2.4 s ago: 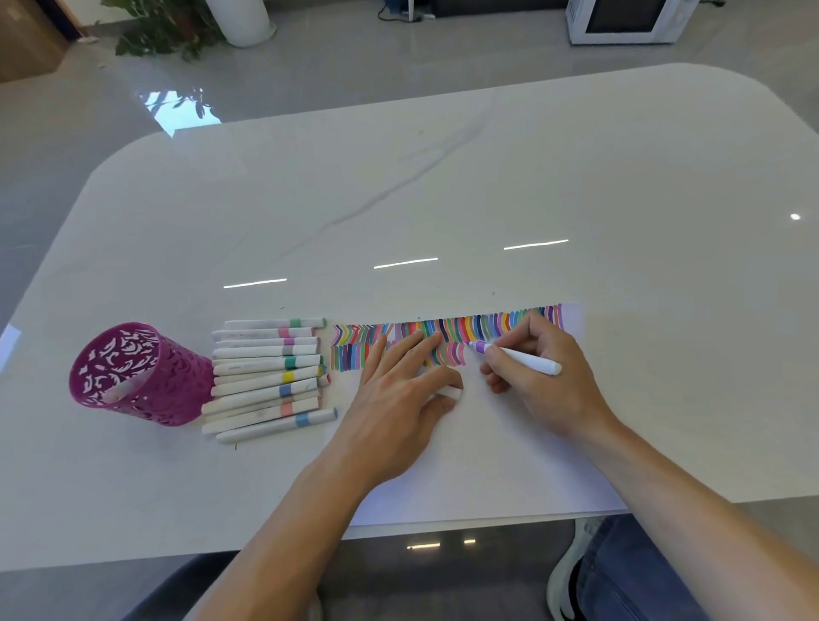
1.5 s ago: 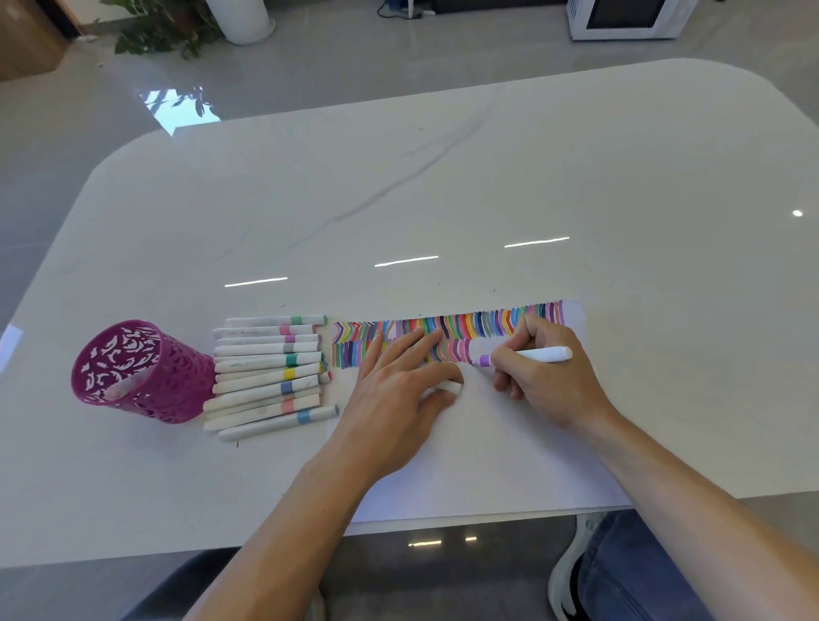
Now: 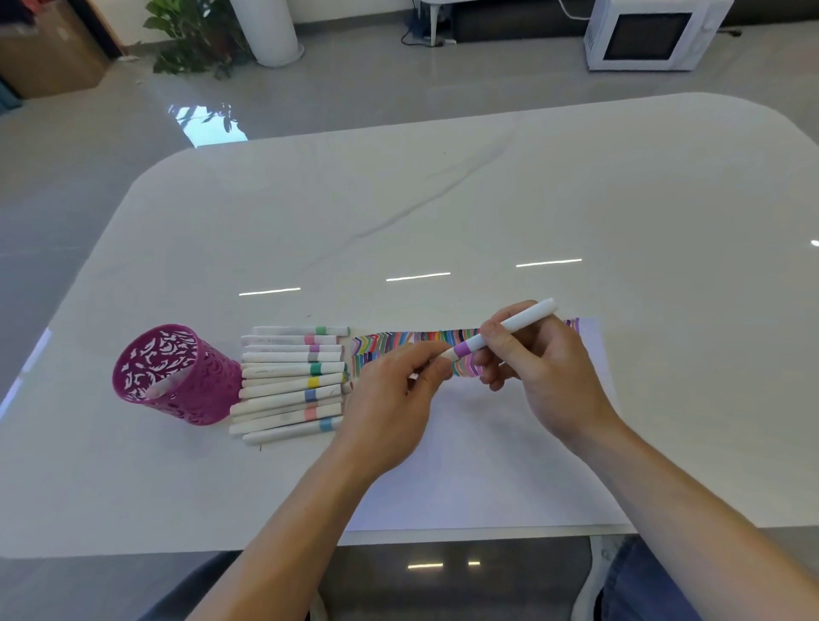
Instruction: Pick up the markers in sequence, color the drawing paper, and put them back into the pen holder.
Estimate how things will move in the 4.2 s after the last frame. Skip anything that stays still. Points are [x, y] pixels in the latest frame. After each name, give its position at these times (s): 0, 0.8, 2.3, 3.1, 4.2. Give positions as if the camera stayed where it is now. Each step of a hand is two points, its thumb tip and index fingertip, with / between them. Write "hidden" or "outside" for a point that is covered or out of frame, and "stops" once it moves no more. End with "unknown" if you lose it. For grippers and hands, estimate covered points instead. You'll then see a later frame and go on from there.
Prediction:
white marker with purple band: [499, 330] [504, 334] [288, 316] [151, 353] [153, 387]
left hand: [444, 357]/[457, 360] [439, 353]/[454, 362] [291, 311]/[301, 288] [154, 338]/[157, 314] [325, 411]/[330, 406]
right hand: [487, 322]/[488, 340] [491, 329]/[488, 342] [423, 380]/[424, 381] [398, 406]/[396, 397] [405, 401]/[402, 385]

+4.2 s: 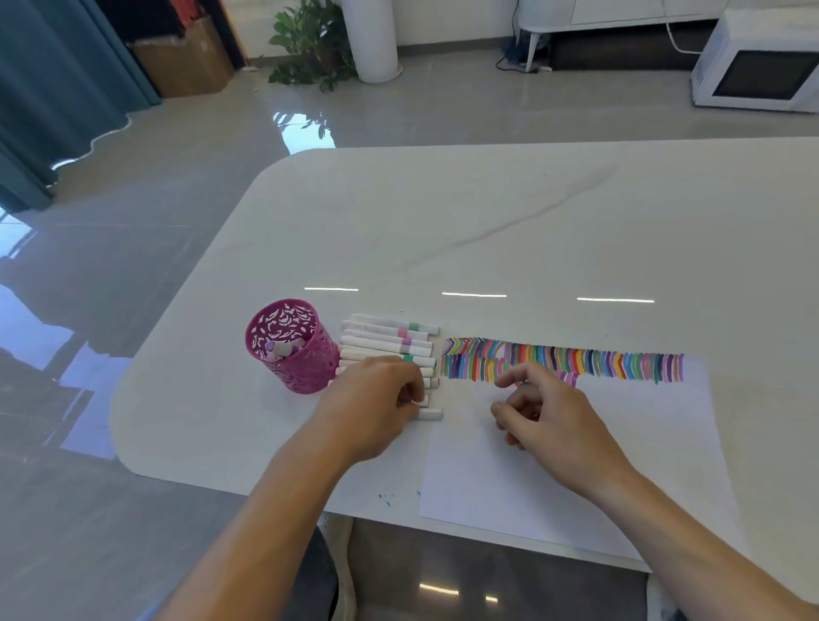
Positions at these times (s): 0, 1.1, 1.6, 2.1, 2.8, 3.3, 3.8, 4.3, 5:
white marker with light blue band: [422, 415] [497, 377] [579, 398] [594, 414] [597, 412] [622, 414] [629, 380] [620, 390] [647, 398]
white marker cap: hidden hidden hidden hidden hidden [549, 400] [542, 408] [536, 415] [533, 414]
left hand: [416, 399]/[422, 395] [484, 338]/[490, 317] [540, 368]/[530, 384] [558, 401]/[553, 412] [554, 395]/[561, 401] [542, 388]/[550, 392] [540, 394]/[543, 385] [541, 413]/[549, 406] [539, 410]/[545, 401]
right hand: [494, 404]/[495, 388] [510, 377]/[502, 399] [539, 386]/[555, 415] [555, 412]/[582, 427] [557, 410]/[599, 437] [570, 400]/[626, 438] [618, 376]/[604, 384] [613, 393]/[588, 368] [607, 383]/[622, 390]

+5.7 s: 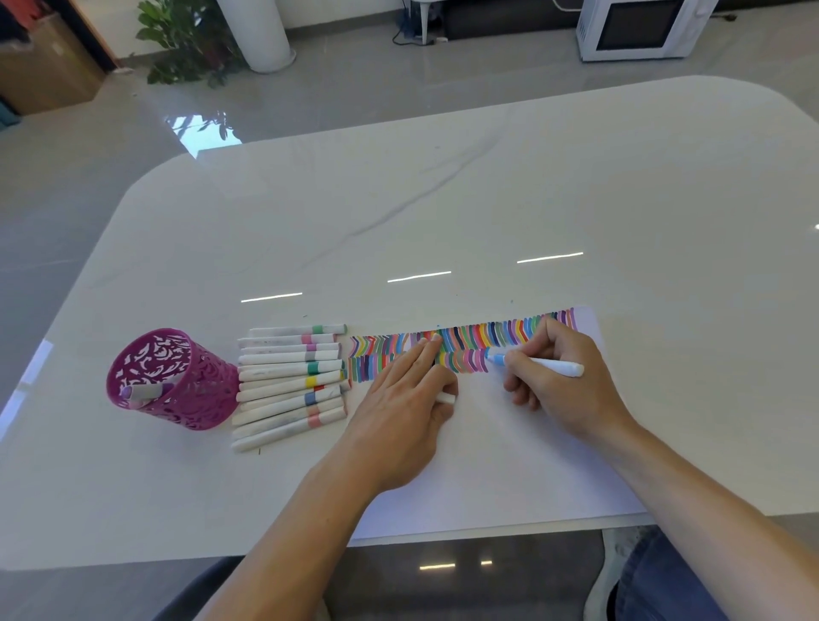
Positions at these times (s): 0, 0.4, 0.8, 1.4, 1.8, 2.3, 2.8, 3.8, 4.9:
white marker with light blue band: [537, 365] [543, 366] [546, 361] [529, 305] [503, 326] [499, 333] [455, 329] [135, 337] hidden
white marker cap: [445, 398] [445, 399] [446, 398] [431, 343] [447, 352] [441, 354] [398, 335] hidden hidden
left hand: [449, 394]/[457, 383] [449, 396]/[457, 384] [448, 396]/[456, 386] [440, 350]/[441, 335] [452, 355]/[464, 346] [439, 357]/[451, 350] [408, 339]/[416, 328] [117, 317]/[102, 276] [246, 374]/[239, 347]
right hand: [509, 354]/[529, 361] [514, 359]/[533, 364] [517, 354]/[540, 365] [529, 292]/[516, 305] [503, 312]/[501, 327] [496, 324]/[489, 335] [464, 346]/[457, 344] [417, 416]/[420, 407] [421, 414]/[425, 409]

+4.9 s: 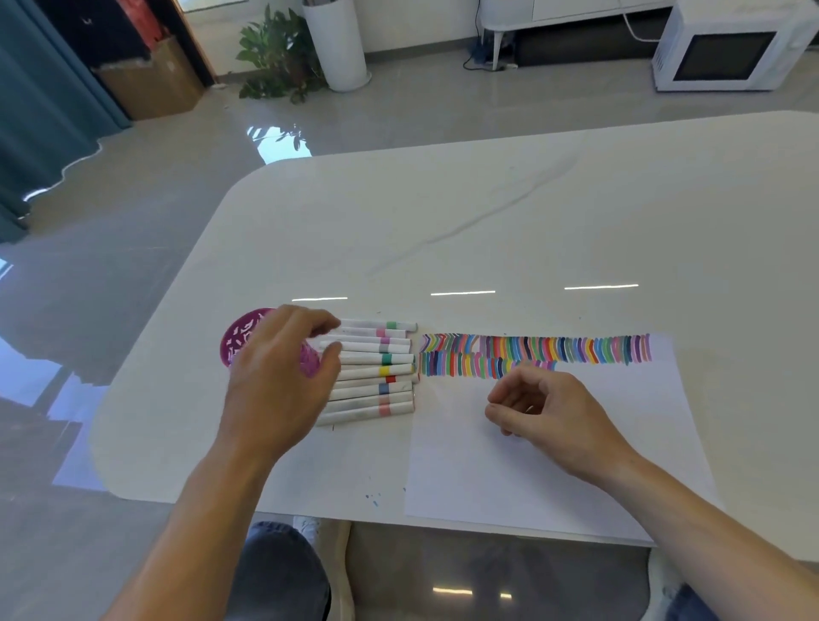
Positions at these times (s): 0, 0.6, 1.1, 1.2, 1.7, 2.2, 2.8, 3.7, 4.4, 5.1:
white marker with salmon pink band: [365, 414] [393, 416] [412, 398] [435, 387] [501, 361] [546, 390] [573, 400] [612, 378] [623, 359] [624, 381]
white marker cap: hidden hidden hidden hidden hidden hidden hidden [532, 385] [541, 401] [540, 402]
left hand: [341, 353]/[338, 328] [401, 415]/[404, 402] [429, 397]/[429, 388] [447, 387]/[452, 375] [498, 363]/[493, 343] [514, 386]/[520, 385] [539, 383]/[538, 396] [539, 385]/[544, 375] [548, 401]/[554, 392] [548, 403]/[555, 392]
right hand: [489, 411]/[494, 407] [489, 413]/[494, 408] [489, 410]/[494, 405] [489, 407]/[494, 402] [503, 373]/[489, 372] [527, 391]/[550, 405] [552, 395]/[578, 417] [591, 372]/[592, 393] [593, 361]/[595, 357] [583, 365]/[602, 377]

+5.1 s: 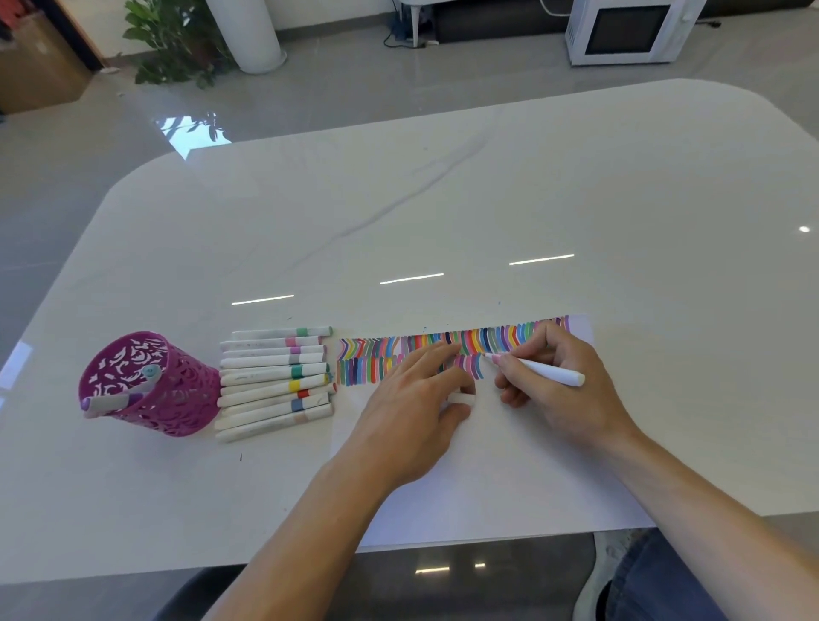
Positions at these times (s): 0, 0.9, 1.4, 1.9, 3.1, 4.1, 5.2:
white marker with salmon pink band: [537, 369] [536, 374] [543, 370] [532, 351] [480, 316] [480, 316] [147, 341]
white marker cap: [461, 398] [460, 398] [459, 398] [451, 382] [424, 346] [422, 341] hidden
left hand: [468, 399]/[475, 386] [467, 399]/[474, 389] [466, 398]/[473, 389] [457, 386]/[467, 372] [421, 347]/[437, 347] [416, 341]/[440, 344] [124, 320]/[116, 297]
right hand: [499, 355]/[519, 364] [496, 365]/[525, 373] [503, 371]/[529, 374] [492, 345]/[506, 342] [478, 302]/[475, 322] [476, 309]/[471, 325] [413, 380]/[409, 396]

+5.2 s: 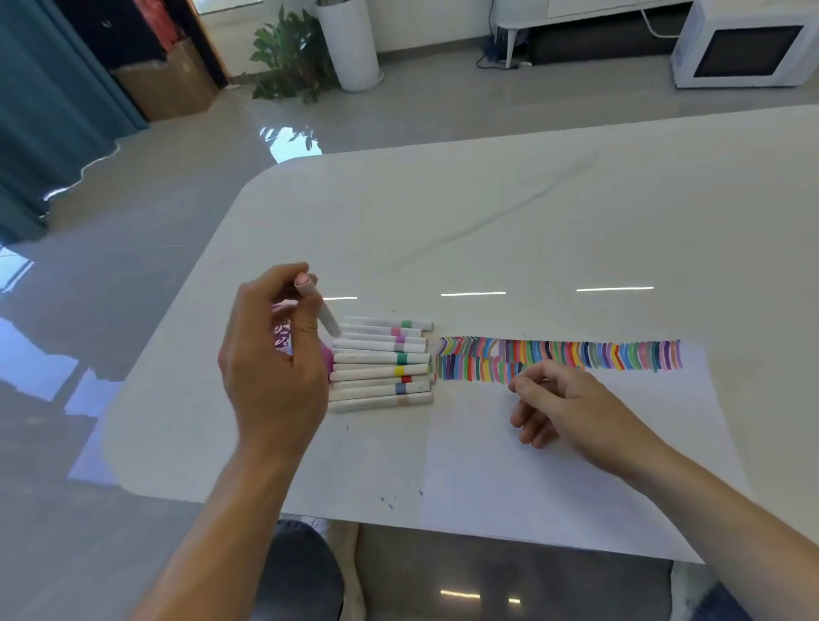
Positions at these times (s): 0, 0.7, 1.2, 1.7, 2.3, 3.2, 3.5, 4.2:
white marker with salmon pink band: [320, 307] hidden hidden [299, 330] stops
white marker with beige band: [381, 402] [381, 402] [381, 402] [381, 402] [422, 398] [466, 342] [529, 366] [599, 395]
left hand: [308, 288]/[303, 268] [298, 317]/[296, 303] [311, 326]/[306, 302] [401, 357]/[417, 343] [417, 391]/[422, 379] [461, 348]/[478, 307] [501, 343]/[514, 319] [558, 393]/[572, 385]
right hand: [518, 380]/[511, 394] [525, 389]/[515, 395] [525, 390]/[517, 395] [540, 373]/[535, 379] [538, 378]/[533, 384] [542, 382]/[537, 388] [536, 373]/[526, 374] [569, 398]/[590, 411]

